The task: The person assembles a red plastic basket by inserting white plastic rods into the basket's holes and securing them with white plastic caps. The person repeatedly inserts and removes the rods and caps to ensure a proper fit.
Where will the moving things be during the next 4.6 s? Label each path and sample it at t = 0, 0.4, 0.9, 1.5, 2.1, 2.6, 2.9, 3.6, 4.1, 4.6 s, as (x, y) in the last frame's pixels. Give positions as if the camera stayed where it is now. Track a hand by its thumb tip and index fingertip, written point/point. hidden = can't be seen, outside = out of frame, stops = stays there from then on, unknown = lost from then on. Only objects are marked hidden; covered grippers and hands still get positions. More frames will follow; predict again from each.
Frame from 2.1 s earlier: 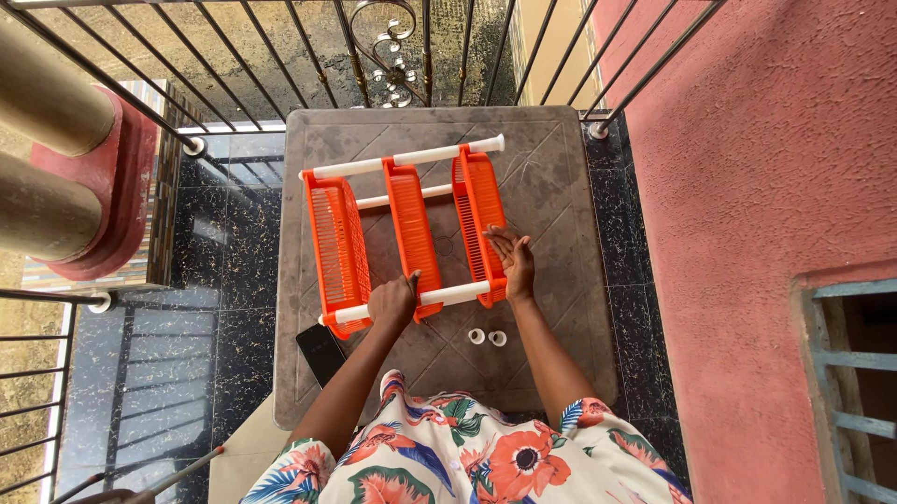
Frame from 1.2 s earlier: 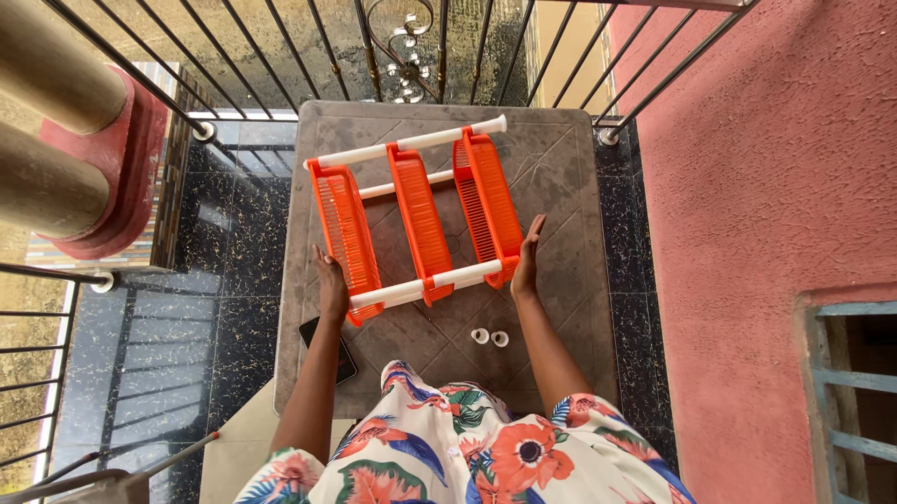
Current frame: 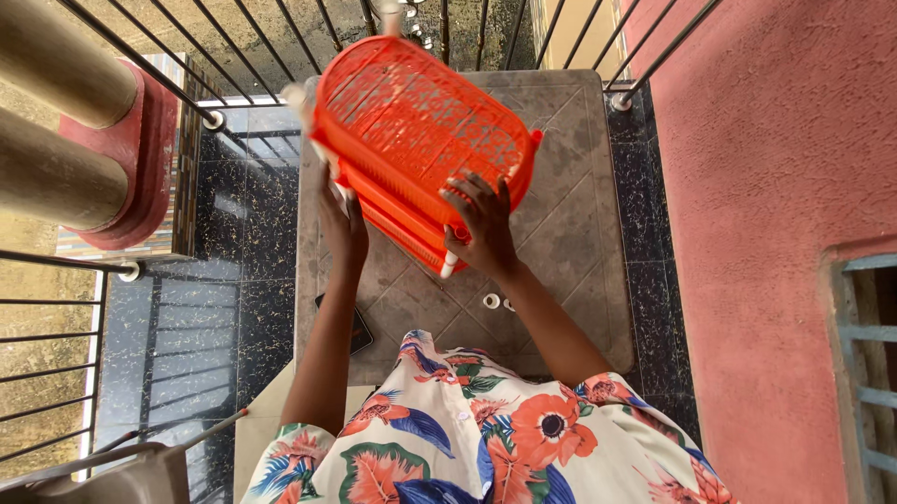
red three-tier plastic basket rack: (421, 147) (416, 160) (419, 151) (426, 147) (422, 151) (434, 154) (448, 151) (458, 168) (461, 162) (453, 160)
white plastic leg cap: (509, 304) (509, 304) (509, 304) (509, 304) (509, 304) (509, 304) (509, 304) (509, 304) (509, 304) (542, 295)
left hand: (354, 195)/(329, 170) (471, 224)/(493, 182) (479, 228)/(489, 220) (477, 248)/(484, 235) (480, 237)/(468, 233) (396, 153)/(377, 113) (360, 156)/(326, 129) (369, 179)/(365, 196) (378, 174)/(345, 147) (453, 211)/(447, 162)
right hand: (446, 227)/(444, 191) (451, 237)/(520, 198) (452, 245)/(464, 235) (451, 234)/(451, 237) (449, 243)/(455, 237) (471, 229)/(477, 218) (500, 215)/(513, 208) (547, 212)/(576, 179) (564, 210)/(574, 186) (493, 309)/(485, 281)

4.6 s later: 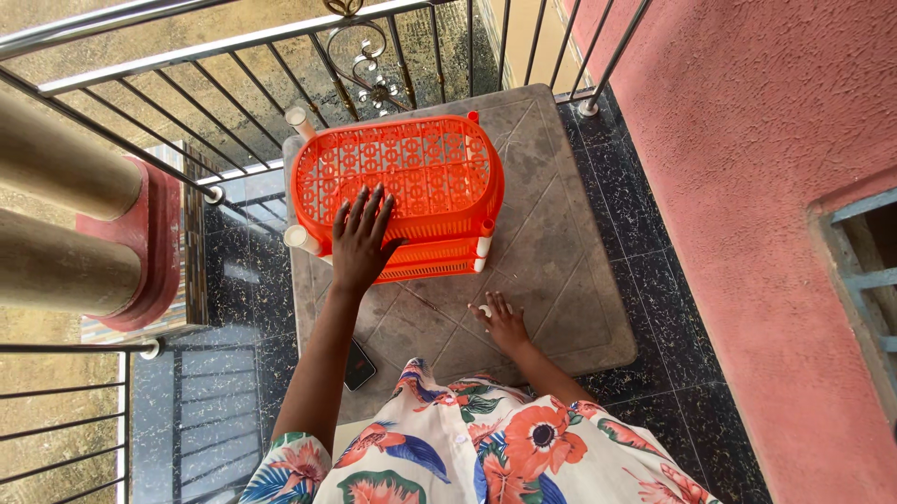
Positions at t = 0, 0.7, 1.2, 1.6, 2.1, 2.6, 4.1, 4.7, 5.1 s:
red three-tier plastic basket rack: (397, 192) (385, 218) (386, 223) (401, 232) (414, 259) (375, 256) stops
white plastic leg cap: (485, 311) (553, 238) (506, 245) (499, 252) (429, 240) (409, 211) (379, 226) (394, 220) (379, 219)
white plastic leg cap: (523, 298) (557, 280) (507, 289) (491, 300) (434, 299) (420, 265) (406, 209) (418, 203) (416, 200)
left hand: (407, 238)/(389, 194) (350, 253)/(363, 229) (369, 277)/(381, 266) (354, 256)/(369, 247) (370, 234)/(377, 226) (412, 226)/(407, 191) (395, 239)/(371, 218) (402, 240)/(390, 211) (397, 239)/(383, 206)
right hand: (482, 325)/(467, 298) (572, 241)/(566, 239) (524, 233)/(517, 227) (520, 235)/(506, 225) (421, 256)/(423, 233) (404, 234)/(409, 206) (416, 224)/(428, 194) (421, 218)/(437, 188) (417, 223)/(435, 181)

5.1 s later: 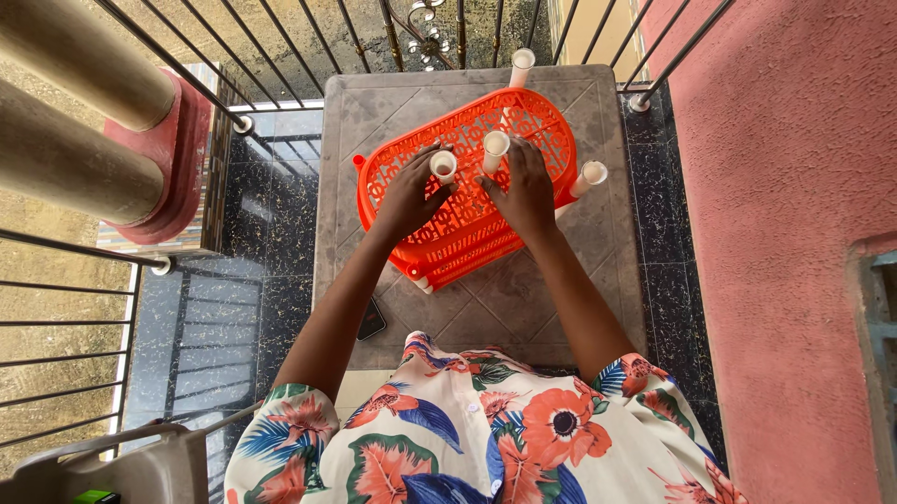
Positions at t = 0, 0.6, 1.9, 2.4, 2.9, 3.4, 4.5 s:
red three-tier plastic basket rack: (467, 186) (467, 186) (477, 198) (485, 202) (486, 199) (494, 201) (492, 194)
white plastic leg cap: (443, 167) (448, 170) (429, 190) (471, 242) (484, 183) (466, 200) (480, 215)
white plastic leg cap: (495, 151) (498, 160) (498, 160) (498, 160) (491, 169) (473, 201) hidden
left hand: (456, 191)/(448, 155) (388, 158)/(383, 146) (449, 202)/(433, 189) (462, 251)/(481, 226) (480, 190)/(495, 150) (477, 219)/(462, 187) (474, 217)/(483, 197)
right hand: (478, 179)/(507, 139) (656, 179)/(632, 175) (590, 177)/(599, 167) (608, 150)/(604, 173) (611, 145)/(604, 175) (613, 138)/(612, 158) (618, 142)/(621, 165)

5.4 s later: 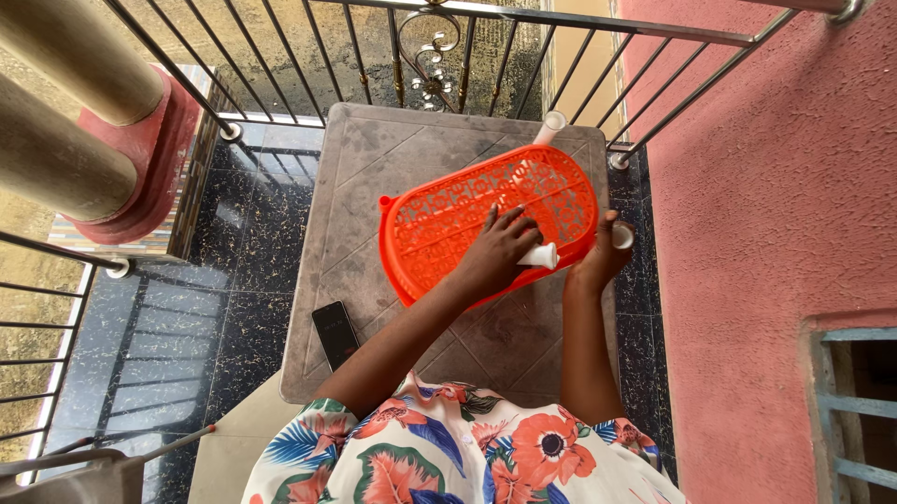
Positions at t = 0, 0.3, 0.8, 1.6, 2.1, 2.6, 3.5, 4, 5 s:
red three-tier plastic basket rack: (488, 227) (476, 228) (476, 228) (485, 236) (491, 235) (516, 220) (518, 219) (518, 220) (517, 229)
white plastic leg cap: (538, 256) (530, 255) (533, 255) (450, 227) (374, 212) (367, 203) (414, 200) (414, 206) (433, 234)
white plastic leg cap: hidden hidden hidden (469, 221) (484, 228) (530, 200) (534, 207) (539, 204) (519, 206)
left hand: (529, 262)/(534, 238) (533, 267)/(530, 237) (529, 262)/(530, 236) (465, 236)/(454, 209) (385, 211)/(390, 219) (384, 215)/(376, 207) (422, 213)/(410, 191) (421, 227)/(411, 214) (429, 251)/(423, 232)
right hand: (609, 215)/(605, 230) (589, 213)/(598, 226) (600, 199)/(601, 219) (504, 230)/(517, 200) (497, 210)/(482, 203) (540, 181)/(523, 170) (538, 191)/(521, 178) (540, 186)/(524, 173) (502, 207)/(526, 172)

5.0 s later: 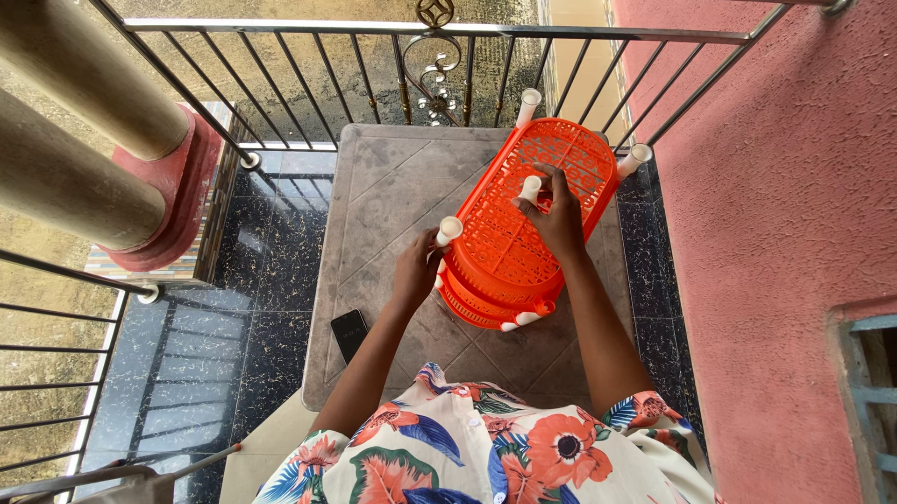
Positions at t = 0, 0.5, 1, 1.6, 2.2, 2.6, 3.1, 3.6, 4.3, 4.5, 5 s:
red three-tier plastic basket rack: (530, 221) (531, 223) (544, 218) (539, 214) (527, 215) (513, 213) (534, 229) stops
white plastic leg cap: (448, 231) (447, 230) (445, 238) (440, 237) (426, 231) (421, 245) (459, 285) (468, 284) (456, 291) stops
white plastic leg cap: (530, 190) (560, 205) stops
left hand: (446, 247)/(439, 230) (447, 249)/(441, 232) (446, 257)/(442, 239) (446, 253)/(440, 236) (435, 247)/(428, 234) (431, 261)/(421, 240) (481, 300)/(455, 270) (429, 282)/(432, 290) (461, 304)/(455, 283) (457, 305)/(453, 281) (452, 306)/(451, 285)
right hand: (514, 200)/(536, 166) (492, 209)/(505, 178) (448, 246)/(440, 222) (440, 246)/(436, 220) (429, 232)/(427, 197) (427, 245)/(417, 219) (577, 255)/(577, 239) (551, 304)/(545, 303) (479, 306)/(466, 271) (465, 302)/(442, 271) (461, 298)/(451, 272)

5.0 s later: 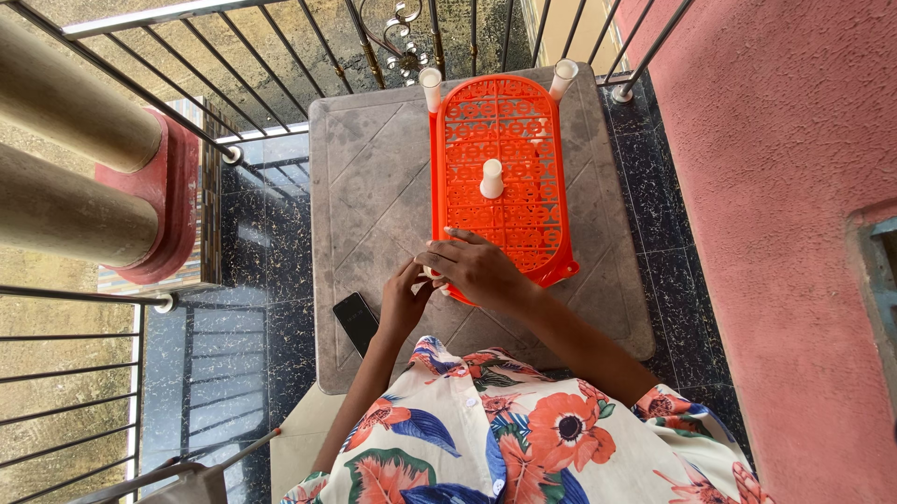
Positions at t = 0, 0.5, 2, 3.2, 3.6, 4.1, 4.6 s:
right hand: (437, 276)/(421, 252) (431, 285)/(418, 252) (433, 279)/(429, 254) (420, 265)/(434, 259) (438, 281)/(435, 256) (437, 282)/(450, 265) (435, 295)/(407, 260)

